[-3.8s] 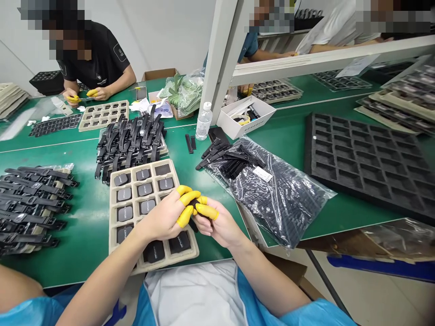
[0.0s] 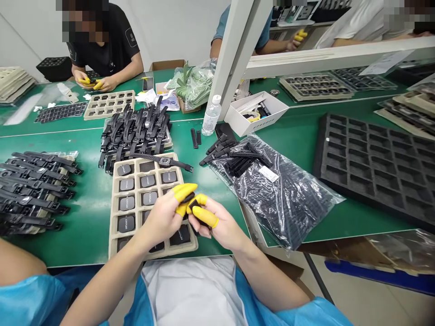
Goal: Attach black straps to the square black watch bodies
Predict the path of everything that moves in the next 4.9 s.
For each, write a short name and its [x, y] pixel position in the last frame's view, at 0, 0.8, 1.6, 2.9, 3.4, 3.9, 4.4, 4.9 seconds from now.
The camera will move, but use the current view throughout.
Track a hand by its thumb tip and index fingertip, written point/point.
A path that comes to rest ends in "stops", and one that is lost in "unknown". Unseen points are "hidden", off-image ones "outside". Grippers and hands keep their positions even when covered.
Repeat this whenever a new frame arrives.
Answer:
square black watch body: [189, 199] [192, 206] [149, 164] stops
square black watch body: [124, 169] [124, 169] hidden [149, 186] [182, 204] [187, 212] [183, 207] [184, 207]
black watch straps: [196, 214] [198, 216] [164, 167] hidden hidden hidden hidden hidden
black watch straps: hidden hidden hidden [212, 203] [197, 221] [198, 223] [199, 218] [201, 219]
left hand: [183, 204]/[197, 189] [189, 213]/[201, 196] [125, 164]/[134, 160] [157, 185]/[157, 179] [175, 207]/[196, 195] [180, 216]/[201, 201] [185, 216]/[199, 198] [186, 217]/[196, 205]
right hand: [194, 206]/[192, 209] [195, 206]/[197, 210] [171, 171]/[173, 169] [209, 185]/[201, 194] [189, 210]/[187, 215] [195, 218]/[195, 225] [197, 210]/[196, 217] [194, 208]/[197, 218]

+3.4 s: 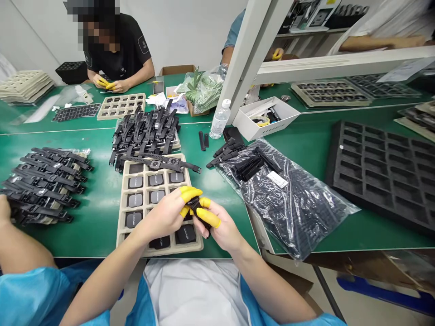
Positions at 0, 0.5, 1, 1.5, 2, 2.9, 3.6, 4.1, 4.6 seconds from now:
square black watch body: [192, 202] [196, 209] [193, 204] [193, 206] [188, 210] [198, 210] [199, 210] [187, 202] [137, 169]
black watch straps: [205, 220] [206, 221] [207, 217] [209, 218] [214, 232] [203, 229] [206, 220] [208, 213] [154, 176]
left hand: [183, 206]/[204, 195] [188, 214]/[209, 200] [193, 214]/[207, 197] [193, 216]/[204, 205] [195, 213]/[194, 208] [191, 214]/[209, 199] [198, 222]/[213, 202] [173, 208]/[191, 193] [130, 167]/[131, 169]
right hand: [198, 208]/[195, 214] [203, 216]/[202, 224] [205, 208]/[203, 216] [202, 207]/[204, 217] [203, 215]/[199, 223] [202, 215]/[204, 221] [204, 213]/[205, 220] [204, 220]/[204, 219] [271, 171]/[281, 167]

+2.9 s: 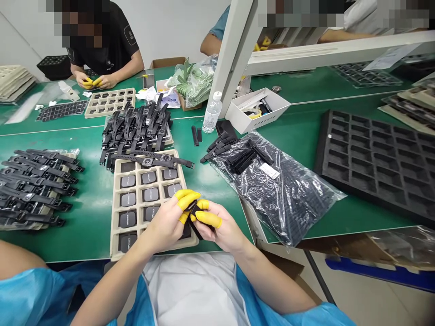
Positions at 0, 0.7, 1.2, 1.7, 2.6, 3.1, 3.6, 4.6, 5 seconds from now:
square black watch body: [190, 206] [192, 206] [179, 200] [128, 168] stops
square black watch body: [170, 174] [170, 174] [170, 174] [170, 174] [171, 174] [175, 182] [190, 202] [191, 200] [134, 177]
black watch straps: [196, 225] [198, 216] [201, 209] [146, 174] hidden hidden hidden hidden hidden
black watch straps: hidden hidden hidden hidden [276, 146] [230, 194] [201, 219] [206, 215] [172, 193]
left hand: [184, 211]/[202, 195] [191, 219]/[205, 198] [166, 206]/[183, 190] [120, 167]/[121, 169] [169, 179]/[168, 177] [175, 187]/[176, 181] [181, 205]/[201, 194] [190, 209]/[199, 197] [150, 175]/[147, 171]
right hand: [195, 212]/[197, 217] [196, 210]/[198, 216] [197, 217]/[197, 215] [263, 163]/[272, 159] [291, 156]/[292, 157] [233, 176]/[225, 192] [193, 206]/[193, 213] [197, 202]/[197, 208] [197, 207]/[201, 215]

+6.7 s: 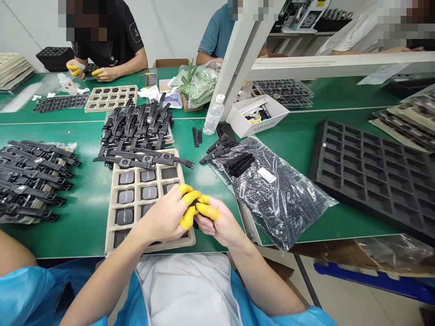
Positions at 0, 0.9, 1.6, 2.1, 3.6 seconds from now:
square black watch body: [192, 205] [168, 172] stops
square black watch body: [148, 176] [148, 176] [148, 177] [149, 177] [189, 206]
black watch straps: [196, 220] [182, 178] hidden hidden hidden
black watch straps: hidden hidden [213, 156] [218, 153] [203, 216]
left hand: [191, 210]/[204, 199] [141, 168]/[150, 170] [146, 183]/[143, 183] [146, 177]/[144, 179] [188, 214]/[200, 195]
right hand: [197, 202]/[198, 209] [192, 182]/[188, 181] [222, 151]/[232, 151] [230, 146]/[237, 145] [197, 207]/[196, 214]

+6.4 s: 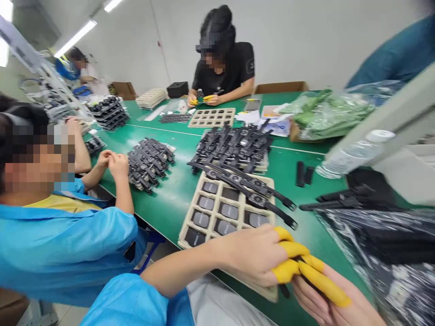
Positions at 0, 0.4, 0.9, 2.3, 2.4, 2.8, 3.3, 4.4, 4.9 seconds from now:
square black watch body: [296, 260] [253, 222] [233, 189] [237, 188] stops
square black watch body: [210, 187] [210, 187] hidden [264, 224] [268, 229] [276, 241] [277, 245] [280, 243] [281, 243]
black watch straps: hidden [288, 249] [249, 198] hidden hidden hidden hidden hidden hidden
black watch straps: hidden hidden hidden [284, 256] [281, 256] [290, 271] [293, 268] [281, 274] [275, 263]
left hand: [296, 276]/[303, 262] [230, 214]/[243, 217] [217, 175]/[217, 176] [267, 232]/[269, 227] [269, 240]/[279, 233] [260, 242]/[293, 240] [268, 253]/[292, 243] [255, 240]/[292, 238] [260, 240]/[294, 237]
right hand: [302, 261]/[306, 289] [291, 255]/[280, 258] [261, 198]/[261, 200] [282, 254]/[269, 254] [278, 255]/[265, 252] [285, 254]/[274, 258] [283, 252]/[280, 261] [277, 252]/[270, 257] [287, 249]/[283, 256]

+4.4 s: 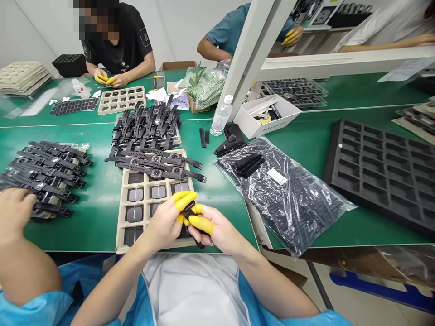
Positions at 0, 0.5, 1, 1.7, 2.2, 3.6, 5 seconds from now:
square black watch body: [188, 208] [188, 209] [192, 211] [142, 180] [133, 177] stops
square black watch body: [179, 188] [179, 188] [179, 188] [179, 188] [179, 188] [193, 200] [192, 210]
black watch straps: [195, 231] [190, 225] [193, 233] [162, 185] [151, 179] hidden hidden
black watch straps: hidden hidden hidden hidden [252, 173] [206, 220] [216, 229]
left hand: [180, 212]/[198, 198] [181, 211]/[198, 197] [189, 220]/[203, 201] [128, 180]/[135, 181] [122, 169]/[119, 169] [190, 207]/[202, 193] [197, 214]/[201, 206]
right hand: [188, 217]/[188, 221] [194, 210]/[196, 215] [194, 212]/[197, 220] [251, 179]/[244, 172] [253, 178]/[250, 170] [202, 212]/[199, 214] [208, 210]/[202, 214]

